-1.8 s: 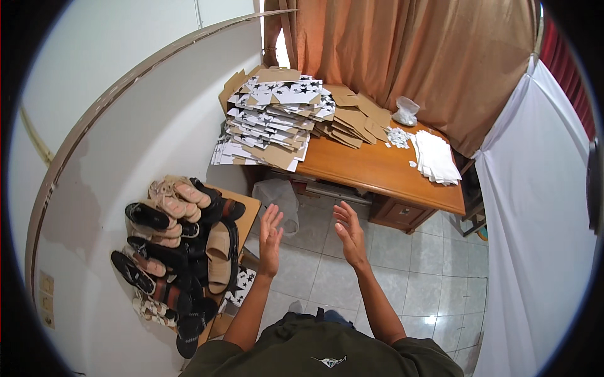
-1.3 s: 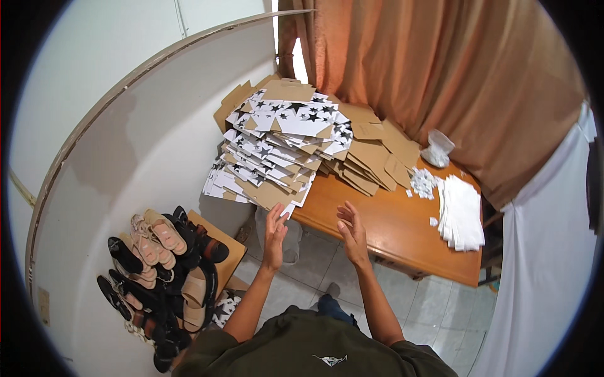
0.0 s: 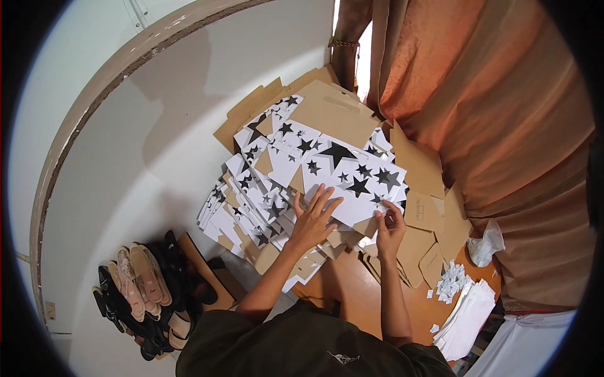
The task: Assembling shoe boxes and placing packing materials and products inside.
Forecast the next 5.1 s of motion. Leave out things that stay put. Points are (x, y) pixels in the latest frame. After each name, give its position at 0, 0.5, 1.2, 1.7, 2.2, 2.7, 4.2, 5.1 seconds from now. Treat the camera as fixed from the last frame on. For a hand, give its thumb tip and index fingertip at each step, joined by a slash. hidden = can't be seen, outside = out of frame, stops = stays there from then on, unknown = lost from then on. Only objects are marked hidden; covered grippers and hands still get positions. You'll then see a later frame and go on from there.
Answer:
star-patterned cardboard shoe box: (335, 160) (361, 167) (430, 310) (398, 348) (385, 344) (418, 345) (423, 343) (412, 330)
left hand: (332, 222)/(339, 200) (328, 191)/(343, 175) (408, 345)/(407, 351) (383, 351)/(394, 344) (365, 327)/(366, 326) (409, 336)/(413, 324) (391, 335)/(395, 326) (389, 328)/(393, 317)
right hand: (376, 213)/(382, 203) (423, 230)/(434, 192) (392, 354)/(427, 317) (382, 371)/(415, 331) (381, 366)/(400, 327) (403, 359)/(425, 328) (447, 331)/(459, 319) (421, 323)/(436, 307)

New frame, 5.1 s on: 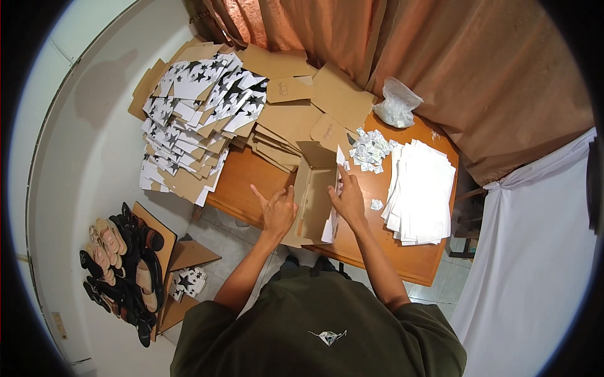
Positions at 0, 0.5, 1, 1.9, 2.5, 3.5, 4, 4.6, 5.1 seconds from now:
left hand: (293, 201)/(289, 186) (310, 205)/(309, 189) (301, 208)/(298, 193) (325, 217)/(324, 194) (321, 212)/(319, 189) (301, 241)/(311, 227) (312, 221)/(307, 212) (314, 219)/(313, 213) (313, 218)/(307, 205)
right hand: (332, 189)/(342, 167) (321, 197)/(339, 173) (306, 198)/(320, 172) (328, 205)/(341, 178) (322, 211)/(341, 177) (325, 203)/(342, 181) (319, 206)/(340, 181) stops

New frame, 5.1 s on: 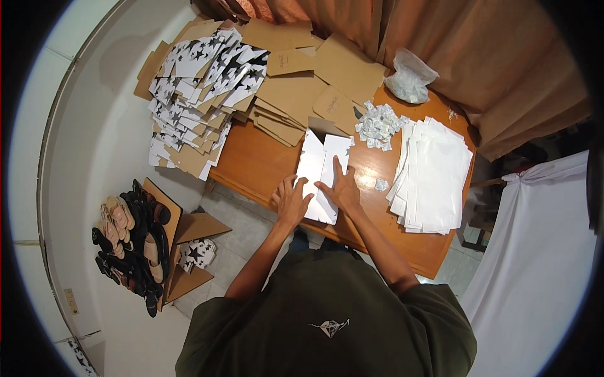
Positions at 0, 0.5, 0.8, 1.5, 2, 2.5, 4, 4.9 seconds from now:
star-patterned cardboard shoe box: (323, 175) (320, 175) (323, 175) (321, 176) (319, 178) (322, 178) (332, 166) (332, 171)
white packing paper sheet: (435, 175) (435, 175) (435, 175) (435, 175) (435, 175) (435, 175) (345, 174) (352, 188)
left hand: (311, 195)/(306, 181) (313, 132)/(313, 114) (323, 131)/(325, 120) (321, 158)/(327, 154) (321, 159)/(326, 156) (319, 158)/(307, 133) (321, 216)/(309, 182) (301, 156)/(294, 136)
right hand: (317, 185)/(339, 158) (318, 182)/(339, 158) (324, 168)/(342, 158) (331, 168)/(345, 157) (329, 168)/(341, 157) (330, 168)/(353, 170) (347, 211)/(358, 197) (369, 200)/(377, 192)

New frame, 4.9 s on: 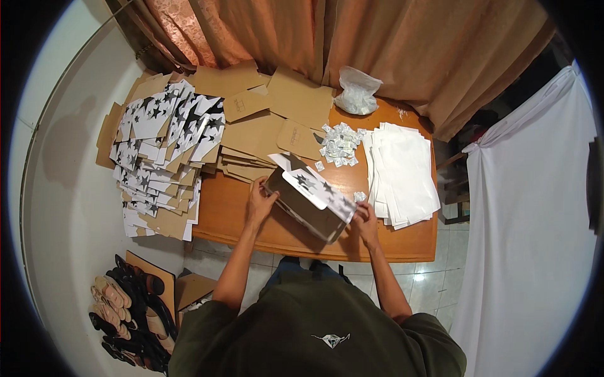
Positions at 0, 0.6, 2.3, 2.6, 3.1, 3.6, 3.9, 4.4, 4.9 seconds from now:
star-patterned cardboard shoe box: (310, 198) (306, 197) (301, 197) (303, 196) (302, 194) (303, 192) (291, 198) (271, 196) (273, 195)
left hand: (277, 193)/(264, 175) (259, 187)/(258, 179) (266, 208)/(263, 199) (289, 231)/(289, 225) (282, 233)/(288, 225) (283, 230)/(290, 225) (274, 241)/(282, 233) (260, 242)/(265, 231) (276, 238)/(275, 225)
right hand: (352, 213)/(357, 202) (346, 177)/(345, 182) (344, 204)/(347, 195) (329, 229)/(328, 221) (329, 232)/(323, 224) (327, 231)/(328, 221) (322, 233)/(320, 221) (307, 227)/(304, 220) (319, 234)/(322, 218)

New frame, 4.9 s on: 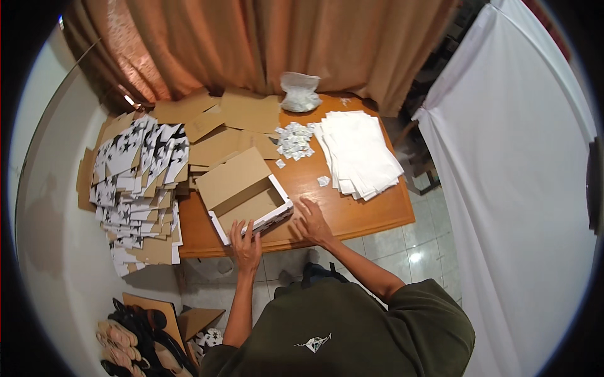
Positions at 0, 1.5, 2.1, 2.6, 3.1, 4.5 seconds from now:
white packing paper sheet: hidden hidden hidden (356, 152) (360, 147) (274, 208)
left hand: (257, 235)/(253, 221) (350, 171)/(338, 164) (346, 158)/(345, 150) (341, 153)/(336, 148) (335, 147)/(336, 125) (238, 250)/(228, 251)
right hand: (296, 224)/(294, 206) (380, 165)/(384, 156) (378, 161)/(383, 151) (364, 172)/(366, 166) (367, 176)/(370, 167) (315, 191)/(309, 184)

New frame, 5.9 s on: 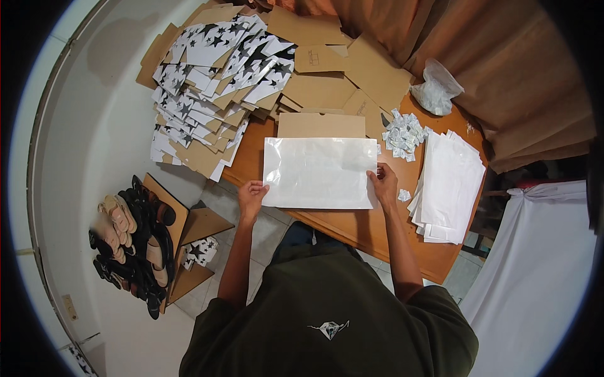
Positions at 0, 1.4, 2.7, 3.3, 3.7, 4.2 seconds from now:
white packing paper sheet: (320, 173) (318, 182) (318, 184) (318, 182) (333, 184) (333, 184)
left hand: (268, 187)/(263, 184) (304, 194)/(315, 170) (298, 200)/(318, 169) (303, 188)/(314, 174) (334, 184)/(336, 173) (380, 201)/(383, 191)
right hand: (368, 172)/(373, 166) (331, 195)/(324, 170) (335, 189)/(327, 170) (331, 189)/(331, 175) (364, 205)/(371, 194) (395, 223)/(401, 216)

